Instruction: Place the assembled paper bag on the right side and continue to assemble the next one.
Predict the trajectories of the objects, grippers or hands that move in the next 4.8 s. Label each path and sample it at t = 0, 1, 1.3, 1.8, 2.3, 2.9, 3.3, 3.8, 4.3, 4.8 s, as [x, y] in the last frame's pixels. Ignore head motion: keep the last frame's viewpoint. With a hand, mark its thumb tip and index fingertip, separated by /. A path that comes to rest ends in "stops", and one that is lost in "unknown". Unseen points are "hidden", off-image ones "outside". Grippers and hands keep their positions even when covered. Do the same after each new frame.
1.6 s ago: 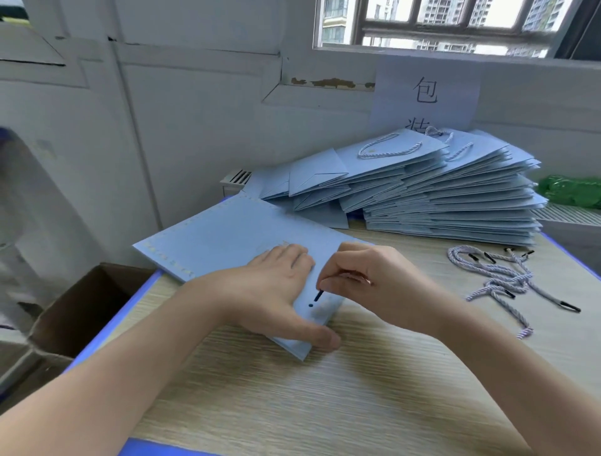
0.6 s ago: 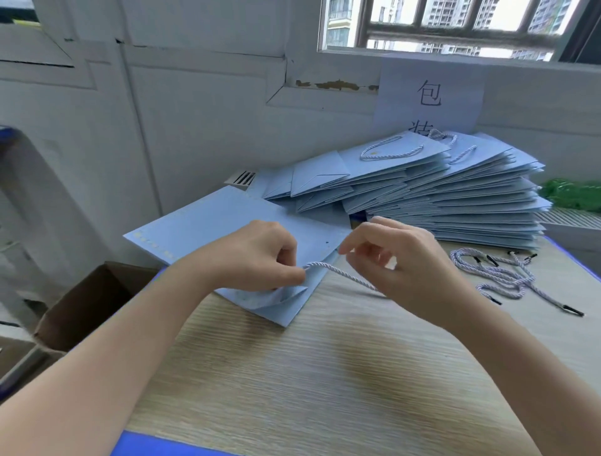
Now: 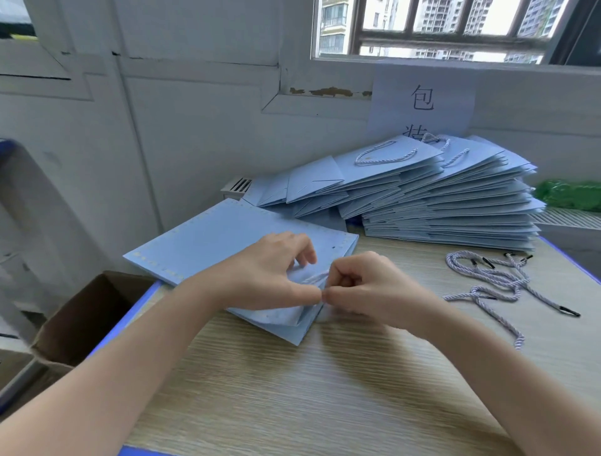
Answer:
light blue paper bag: [235, 246] [236, 256] [243, 263] [237, 269] [236, 266] [230, 261] [229, 253] [255, 248] [330, 192] [231, 281]
white rope handle with black tips: [317, 279] [323, 281] [336, 267] [328, 285] [322, 332] [327, 318] [324, 266] [337, 291] [418, 218] [383, 329]
left hand: [321, 295]/[318, 271] [333, 286]/[319, 271] [361, 336]/[332, 284] [354, 307]/[328, 291] [336, 280]/[313, 291] [337, 258]/[312, 274] [342, 279]/[319, 272] [316, 359]/[349, 289] [316, 198]/[309, 188] [338, 278]/[327, 262]
right hand: [316, 297]/[331, 304] [359, 283]/[352, 277] [359, 266]/[359, 262] [345, 282]/[346, 276] [362, 274]/[341, 271] [353, 254]/[361, 259] [400, 255]/[418, 266] [379, 295]/[328, 276] [386, 211]/[381, 211] [350, 269]/[367, 296]

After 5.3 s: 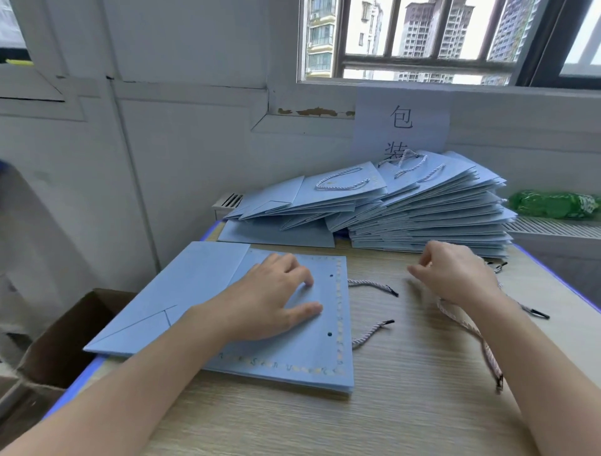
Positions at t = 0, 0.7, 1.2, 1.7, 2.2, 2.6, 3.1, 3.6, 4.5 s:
white rope handle with black tips: hidden [417, 317] [396, 307] [347, 305] [418, 290] [348, 310] [319, 291] [349, 302] [330, 284]
left hand: [325, 301]/[319, 281] [339, 309]/[322, 280] [351, 353]/[326, 299] [354, 351]/[322, 315] [349, 347]/[332, 314] [338, 329]/[315, 311] [325, 305]/[302, 315] [323, 297]/[317, 282] [360, 335]/[329, 295]
right hand: [410, 263]/[422, 268] [379, 270]/[387, 277] [358, 284]/[360, 285] [319, 321]/[310, 323] [313, 327]/[303, 334] [336, 286]/[322, 295] [308, 323]/[315, 332] [377, 268]/[393, 293] [340, 290]/[334, 283]

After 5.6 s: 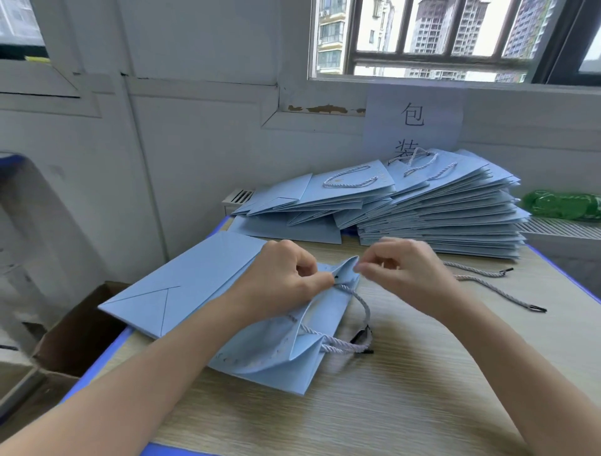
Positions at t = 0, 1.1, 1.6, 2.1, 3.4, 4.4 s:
light blue paper bag: [221, 291] [226, 292] [226, 287] [270, 248] [382, 250] [399, 210]
white rope handle with black tips: [340, 350] [340, 350] [340, 350] hidden [471, 154] [480, 138]
white rope handle with black tips: [315, 332] [323, 288] [329, 326] hidden [223, 117] [279, 56]
left hand: [329, 278]/[309, 295] [329, 296]/[308, 302] [344, 297]/[312, 303] [331, 134]/[312, 160] [178, 63]/[195, 97] outside
right hand: [357, 264]/[353, 273] [371, 259]/[384, 278] [336, 289]/[343, 305] [336, 172]/[331, 195] [523, 119]/[530, 166] [397, 17]/[401, 110]

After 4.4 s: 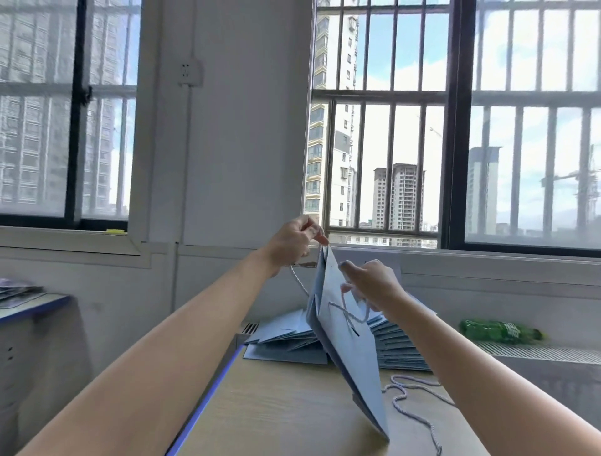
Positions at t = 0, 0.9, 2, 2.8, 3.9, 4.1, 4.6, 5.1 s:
light blue paper bag: [347, 334] [356, 320] [349, 361] [324, 365] [348, 366] [353, 363] [352, 365] [358, 362]
white rope handle with black tips: [352, 315] [388, 301] [333, 329] [331, 376] [362, 388] [371, 391] [393, 374] [395, 357]
white rope handle with black tips: [299, 277] [277, 269] hidden hidden hidden hidden [304, 358] [304, 358]
left hand: [315, 226]/[320, 234] [257, 256]/[254, 266] [306, 293]/[292, 288] [275, 300]/[274, 305] [309, 285]/[320, 284] [310, 289]/[320, 276] [318, 291]/[318, 292] [318, 293]/[307, 302]
right hand: [338, 262]/[344, 293] [380, 258]/[391, 269] [341, 264]/[342, 257] [324, 293]/[313, 292] [306, 276]/[328, 291] [317, 290]/[328, 299] [330, 293]/[344, 307] [332, 289]/[344, 301]

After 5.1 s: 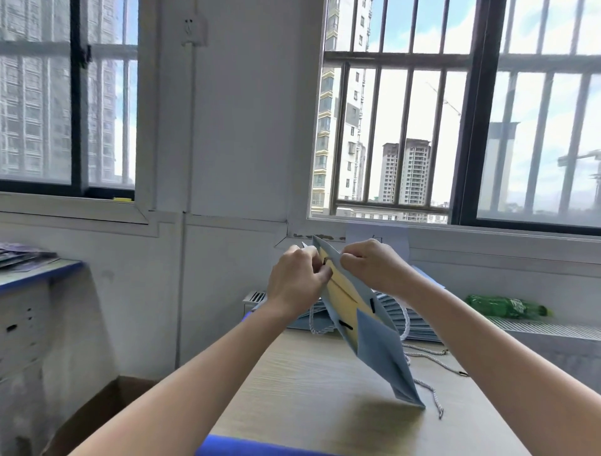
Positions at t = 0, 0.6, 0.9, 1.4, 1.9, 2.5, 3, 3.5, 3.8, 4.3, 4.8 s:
light blue paper bag: [368, 329] [363, 331] [365, 321] [339, 325] [353, 323] [354, 318] [382, 332] [349, 409] [347, 425] stops
white rope handle with black tips: [407, 324] [396, 326] [416, 316] [392, 270] [399, 285] [391, 282] hidden hidden hidden hidden hidden
white rope handle with black tips: [316, 327] [316, 327] [316, 327] [287, 258] [287, 280] [313, 279] [321, 328] [330, 378] stops
left hand: [329, 262]/[318, 270] [322, 261]/[336, 249] [325, 257]/[329, 234] [289, 245]/[284, 254] [273, 282]/[273, 286] [299, 283]/[306, 295] [352, 272]/[368, 268] [304, 341]/[313, 342] [318, 329]/[320, 330] [328, 343]/[323, 325] [337, 352]/[325, 330]
right hand: [344, 258]/[356, 270] [356, 245]/[349, 246] [373, 244]/[367, 245] [393, 260]/[397, 275] [402, 280]/[395, 293] [396, 279]/[394, 299] [358, 261]/[351, 267] [359, 329]/[371, 324] [339, 328]/[334, 319] [337, 334]/[331, 325] [336, 347]/[332, 331]

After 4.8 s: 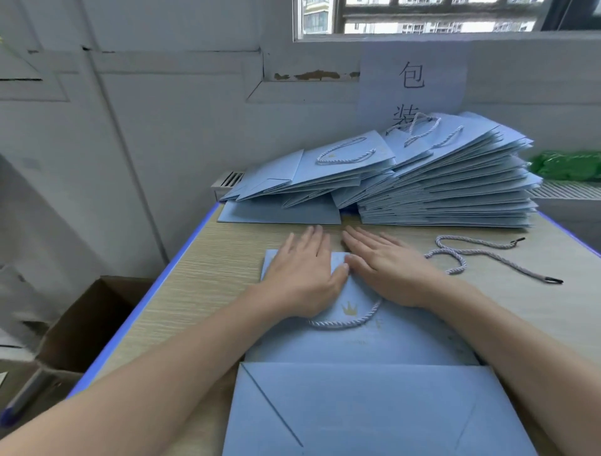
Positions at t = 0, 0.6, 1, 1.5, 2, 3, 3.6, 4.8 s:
light blue paper bag: [362, 357] [314, 315] [330, 148] [351, 149] [343, 150] [349, 145] [339, 153] [339, 153]
light blue paper bag: [280, 212] [280, 212] [280, 212] [280, 212] [291, 200] [268, 199] [102, 136] [296, 331]
left hand: [346, 258]/[328, 224] [328, 222]/[328, 205] [273, 156]/[249, 149] [265, 169]/[245, 195] [266, 208]/[230, 197] [236, 193]/[222, 192] [79, 179]/[75, 188] [345, 295]/[321, 249]
right hand: [345, 251]/[339, 225] [356, 230]/[356, 211] [376, 114]/[389, 68] [297, 188]/[306, 161] [310, 186]/[303, 170] [317, 185]/[304, 164] [310, 191]/[297, 157] [407, 226]/[410, 243]

